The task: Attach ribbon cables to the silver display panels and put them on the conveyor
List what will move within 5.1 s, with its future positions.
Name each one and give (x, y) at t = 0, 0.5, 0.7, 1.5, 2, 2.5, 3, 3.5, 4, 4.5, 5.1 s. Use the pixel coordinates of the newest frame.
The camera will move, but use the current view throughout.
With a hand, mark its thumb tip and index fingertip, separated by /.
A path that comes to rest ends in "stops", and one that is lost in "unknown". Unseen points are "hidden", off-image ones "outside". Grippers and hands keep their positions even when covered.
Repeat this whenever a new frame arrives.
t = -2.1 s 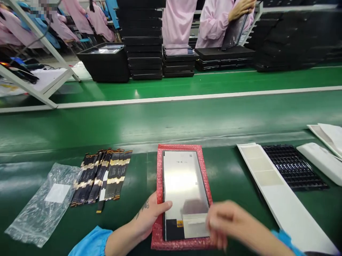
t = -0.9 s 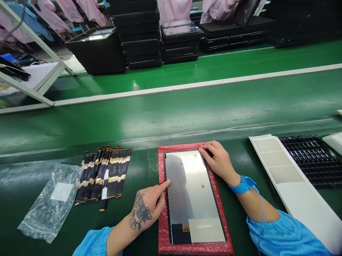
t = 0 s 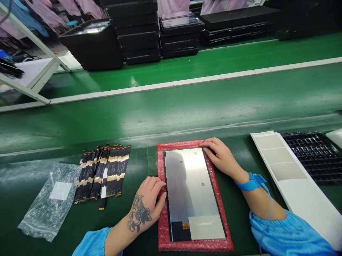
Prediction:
black ribbon cable with gold bands: (105, 179) (105, 179) (105, 179) (105, 179) (105, 179) (102, 181) (128, 192) (195, 179) (193, 179) (196, 184) (189, 195)
left hand: (163, 191)/(167, 187) (162, 190)/(166, 183) (161, 190)/(166, 181) (162, 188)/(164, 173) (113, 191)/(111, 183) (101, 199)/(98, 193) (134, 231)/(133, 230) (184, 200)/(192, 206) (189, 206)/(185, 212) (180, 235)/(186, 223) (181, 238)/(187, 229)
right hand: (206, 147)/(201, 147) (206, 153)/(199, 148) (206, 156)/(198, 147) (207, 163)/(197, 146) (209, 149)/(203, 144) (209, 148)/(203, 145) (203, 172)/(197, 171) (186, 191)/(190, 194) (187, 199)/(186, 197) (190, 199)/(191, 204) (188, 213)/(186, 217)

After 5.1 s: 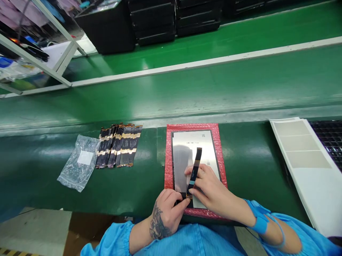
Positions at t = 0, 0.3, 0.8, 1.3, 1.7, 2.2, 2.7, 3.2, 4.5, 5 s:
silver display panel on red bubble wrap: (195, 167) (195, 167) (195, 167) (195, 167) (195, 167) (195, 167) (195, 167) (198, 171) (211, 168) (213, 164)
left hand: (184, 203)/(190, 198) (184, 204)/(189, 200) (184, 203)/(189, 199) (185, 205)/(191, 199) (181, 206)/(189, 199) (181, 207)/(189, 197) (175, 209)/(186, 197) (175, 190)/(172, 172) (222, 220)/(216, 170) (241, 220)/(219, 195)
right hand: (192, 186)/(190, 189) (192, 187)/(189, 188) (191, 187)/(189, 189) (191, 188)/(190, 190) (190, 188)/(191, 190) (190, 189)/(191, 188) (233, 141)/(234, 134) (218, 160)/(220, 166) (214, 166)/(218, 163) (218, 167)/(222, 166)

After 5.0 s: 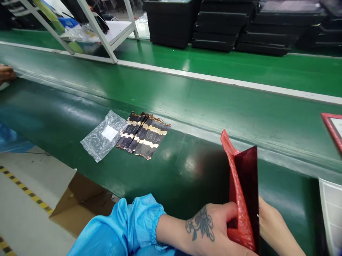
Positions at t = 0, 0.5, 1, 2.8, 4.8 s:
silver display panel on red bubble wrap: (246, 199) (213, 196) (201, 184) (137, 83) (137, 83)
black ribbon cable with gold bands: hidden (210, 198) (196, 179) (136, 80) (136, 80)
left hand: outside/(244, 236) (199, 205)/(200, 191) (165, 190)/(169, 187) (150, 73)/(153, 69) (137, 142)/(133, 143)
right hand: (239, 200)/(241, 201) (226, 194)/(236, 199) (236, 191)/(232, 201) (219, 193)/(213, 199) unknown

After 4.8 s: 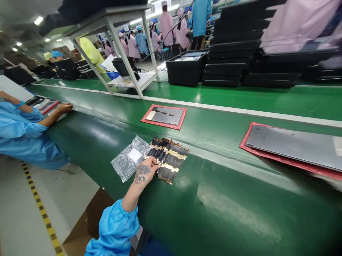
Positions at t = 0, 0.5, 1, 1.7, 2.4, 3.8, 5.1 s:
silver display panel on red bubble wrap: hidden (282, 223) (267, 235) (250, 225) (257, 224) (251, 218) (251, 218)
black ribbon cable with gold bands: (162, 154) (155, 155) (215, 189) (265, 212) (303, 211) (243, 218) (245, 221)
left hand: (159, 165)/(155, 166) (153, 161)/(151, 160) (207, 201)/(200, 195) (218, 195)/(218, 179) (230, 199)/(232, 194) outside outside

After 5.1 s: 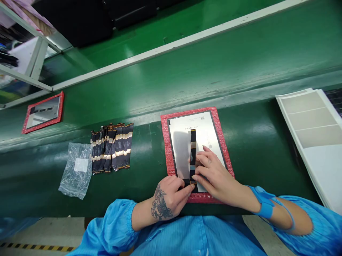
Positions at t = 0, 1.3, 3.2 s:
silver display panel on red bubble wrap: (196, 151) (196, 151) (154, 83)
black ribbon cable with gold bands: (193, 156) (192, 154) (151, 78)
left hand: (189, 192)/(195, 185) (189, 193)/(194, 181) (139, 68)/(138, 63)
right hand: (195, 173)/(197, 178) (194, 168)/(201, 169) (218, 152)/(219, 161)

